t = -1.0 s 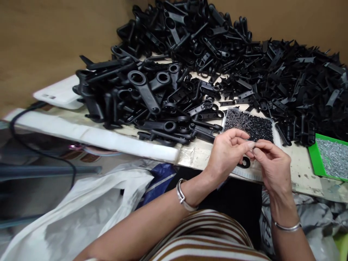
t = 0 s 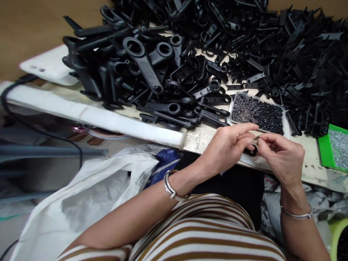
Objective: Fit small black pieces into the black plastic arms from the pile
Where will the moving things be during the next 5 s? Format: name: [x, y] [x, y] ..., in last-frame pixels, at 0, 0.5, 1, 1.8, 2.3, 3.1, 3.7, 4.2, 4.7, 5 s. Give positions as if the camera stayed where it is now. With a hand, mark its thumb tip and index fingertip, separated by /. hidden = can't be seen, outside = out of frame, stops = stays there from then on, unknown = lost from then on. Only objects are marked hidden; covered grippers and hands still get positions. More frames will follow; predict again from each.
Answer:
black plastic arm with ring end: [249, 150] [244, 149] [243, 149] [243, 150] [247, 150] [294, 119] hidden hidden hidden hidden
black plastic arm with ring end: [212, 120] [212, 120] [212, 120] [212, 120] [212, 120] [212, 120] [218, 118] [242, 145] [245, 145] [245, 145]
small black pin with spring: [257, 139] [253, 150] [250, 150] hidden hidden hidden hidden hidden hidden hidden
left hand: [253, 139]/[261, 130] [237, 152]/[239, 154] [238, 154]/[239, 158] [239, 154]/[241, 157] [240, 156]/[248, 156] [211, 124]/[214, 127] [210, 120]/[217, 126] [245, 130]/[241, 137] [243, 111]/[246, 121] [243, 109]/[244, 119]
right hand: [260, 140]/[256, 141] [258, 153]/[253, 155] [252, 155]/[249, 161] [255, 155]/[249, 160] [257, 152]/[264, 140] [303, 119]/[296, 102] [270, 118]/[264, 116] [265, 116]/[261, 116] [269, 123]/[269, 127] [272, 121]/[270, 125]

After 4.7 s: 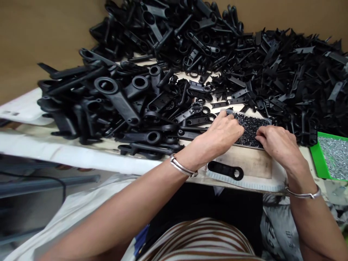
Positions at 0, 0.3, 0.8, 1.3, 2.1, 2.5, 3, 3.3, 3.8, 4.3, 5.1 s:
black plastic arm with ring end: [226, 170] [226, 170] [226, 170] [226, 170] [226, 170] [226, 170] [226, 170] [226, 170] [230, 175] [229, 175] [233, 177]
small black pin with spring: hidden hidden [255, 133] [247, 149] [243, 158] [244, 160] [244, 160] [243, 161] [245, 174] [257, 170] [246, 177]
left hand: [228, 129]/[233, 138] [228, 127]/[231, 136] [231, 127]/[232, 136] [244, 154]/[243, 148] [240, 160]/[245, 154] [242, 163]/[244, 158] [240, 162]/[243, 165] [239, 165]/[242, 167] [225, 176]/[228, 176] [226, 177]/[230, 176] [231, 179]/[237, 176]
right hand: [258, 136]/[259, 140] [260, 134]/[259, 138] [255, 136]/[253, 137] [247, 153]/[249, 150] [243, 161]/[243, 160] [245, 162]/[244, 159] [245, 163]/[243, 161] [245, 163]/[244, 163] [249, 176]/[247, 179] [258, 173]/[257, 173] [250, 179]/[247, 182]

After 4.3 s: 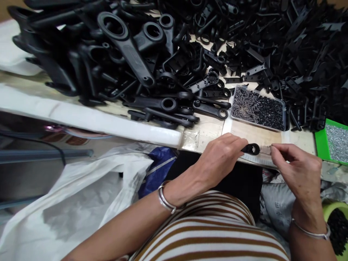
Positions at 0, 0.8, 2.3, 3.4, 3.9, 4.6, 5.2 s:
black plastic arm with ring end: [246, 149] [249, 150] [251, 150] [248, 151] [249, 150] [251, 151] [257, 148]
small black pin with spring: [270, 147] [258, 153] [258, 154] [255, 152] hidden hidden hidden
left hand: [239, 152]/[243, 151] [243, 154]/[249, 152] [251, 151]/[256, 144] [246, 155]/[252, 150] [246, 153]/[251, 151] [250, 153]/[254, 148] [254, 152]/[261, 145]
right hand: [271, 149]/[268, 150] [263, 155]/[258, 157] [262, 157]/[258, 159] [255, 153]/[255, 163] [256, 155]/[252, 161] [258, 153]/[265, 138] [260, 145]/[262, 134]

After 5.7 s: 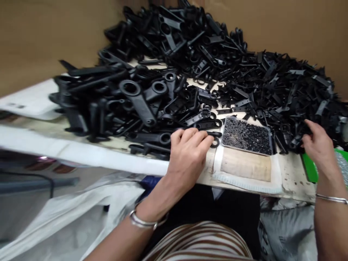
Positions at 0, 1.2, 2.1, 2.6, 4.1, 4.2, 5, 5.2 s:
black plastic arm with ring end: [208, 141] [231, 164] [232, 168] stops
small black pin with spring: hidden hidden hidden hidden [245, 155] [246, 155] [246, 159] [247, 166]
left hand: [208, 142]/[214, 143] [232, 148]/[232, 158] [247, 134]/[250, 138] [246, 146]/[246, 143] [247, 160]/[247, 156] [247, 160]/[248, 156] [237, 164]/[243, 155] [226, 167]/[229, 164]

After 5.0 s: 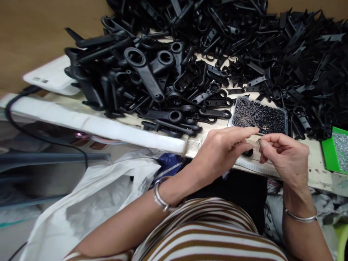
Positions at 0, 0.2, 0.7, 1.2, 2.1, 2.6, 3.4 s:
small black pin with spring: [259, 141] [259, 149] [257, 155] [256, 155] [253, 157] [248, 154] hidden
left hand: [249, 144]/[257, 136] [237, 148]/[240, 146] [242, 149]/[243, 156] [248, 151]/[247, 157] [236, 159]/[244, 153] [238, 159]/[243, 154] [239, 158]/[244, 152]
right hand: [259, 143]/[258, 144] [259, 151]/[258, 153] [258, 157]/[256, 159] [257, 157]/[255, 159] [256, 160]/[254, 164] [248, 160]/[247, 165] [249, 157]/[247, 163]

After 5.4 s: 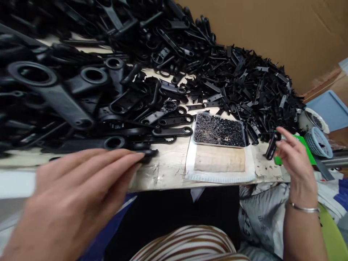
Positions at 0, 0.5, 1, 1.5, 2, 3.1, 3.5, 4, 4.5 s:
black plastic arm with ring end: [273, 145] [271, 127] hidden hidden hidden hidden hidden hidden hidden
black plastic arm with ring end: hidden [125, 156] [188, 165] [195, 165] [195, 165] [200, 165] stops
small black pin: hidden hidden hidden hidden hidden [225, 135] [227, 135] [234, 129] [237, 137]
left hand: [145, 172]/[157, 154] [127, 158]/[140, 161] [189, 170]/[196, 170] [186, 172]/[194, 173] [186, 174]/[196, 172] [209, 130]/[211, 137] [217, 131]/[215, 137] [227, 126]/[232, 132] [199, 125]/[199, 126]
right hand: [270, 146]/[271, 131] [273, 125]/[274, 115] unknown

